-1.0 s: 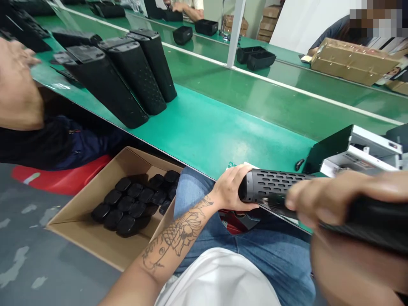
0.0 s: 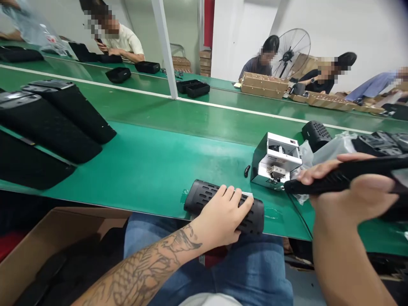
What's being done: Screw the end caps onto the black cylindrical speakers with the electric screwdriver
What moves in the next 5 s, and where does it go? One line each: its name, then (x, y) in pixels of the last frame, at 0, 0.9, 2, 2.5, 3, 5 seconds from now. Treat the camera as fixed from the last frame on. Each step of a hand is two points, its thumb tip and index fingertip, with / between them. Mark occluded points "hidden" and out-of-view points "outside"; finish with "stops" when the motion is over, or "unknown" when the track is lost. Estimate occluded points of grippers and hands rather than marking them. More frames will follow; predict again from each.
black perforated cylindrical speaker: (223, 207) (222, 199) (223, 201) (228, 204) (228, 204) (234, 203)
black electric screwdriver: (325, 165) (313, 216) (319, 171) hidden hidden (320, 159)
left hand: (238, 227)/(249, 197) (240, 218)/(246, 188) (242, 219)/(246, 188) (237, 203)/(237, 182) (226, 186)/(225, 179) (229, 186)/(230, 183)

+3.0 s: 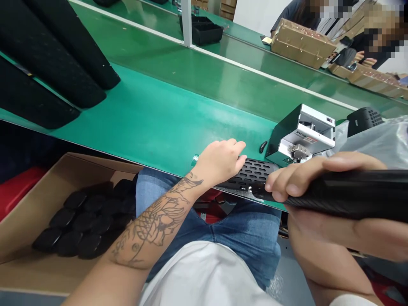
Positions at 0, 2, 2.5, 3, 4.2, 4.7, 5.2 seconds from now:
black perforated cylindrical speaker: (242, 174) (249, 173) (246, 175) (230, 179) (230, 179) (242, 172) (201, 104)
black electric screwdriver: hidden (381, 139) hidden hidden (258, 179) (279, 160) (285, 155)
left hand: (244, 156)/(242, 149) (247, 156)/(247, 154) (245, 148)/(247, 142) (239, 147)/(237, 142) (239, 144)/(237, 141) (217, 201)/(226, 159) (185, 144)/(168, 117)

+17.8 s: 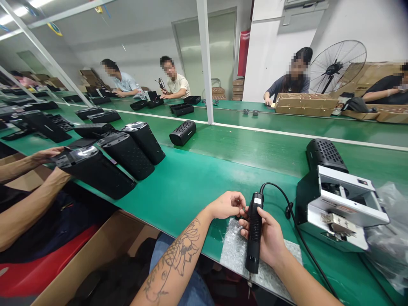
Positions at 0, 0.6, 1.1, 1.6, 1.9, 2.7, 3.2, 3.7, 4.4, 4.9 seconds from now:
black electric screwdriver: (254, 234) (254, 234) (254, 234) (254, 234) (254, 233) (255, 233) (256, 232) (256, 227) outside outside
black perforated cylindrical speaker: (183, 133) (183, 133) (183, 133) (183, 133) (183, 133) (183, 133) (183, 133) (213, 126) (257, 239) (270, 261)
left hand: (240, 216)/(243, 208) (239, 216)/(243, 207) (239, 215)/(243, 207) (239, 215)/(243, 207) (238, 215)/(243, 207) (239, 208)/(241, 201) (195, 148)/(181, 143) (200, 141)/(184, 136) (224, 253)/(221, 207) (235, 276)/(235, 221)
right hand: (254, 208)/(247, 209) (254, 208)/(246, 209) (254, 208)/(246, 209) (253, 208)/(246, 209) (254, 208)/(246, 209) (255, 208)/(246, 209) (254, 207)/(245, 211) (256, 208)/(245, 211) outside outside

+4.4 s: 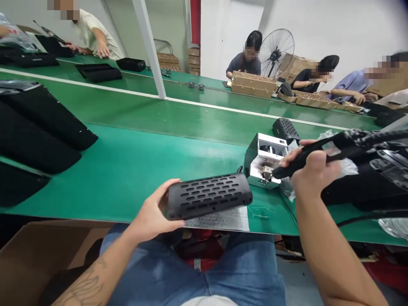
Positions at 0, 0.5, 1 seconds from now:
black electric screwdriver: (316, 153) (314, 164) hidden
black perforated cylindrical speaker: (209, 196) (221, 210) (220, 210)
left hand: (184, 218)/(179, 182) (195, 233)/(194, 191) (196, 232)/(194, 191)
right hand: (315, 151)/(302, 148) (331, 158)/(306, 154) unknown

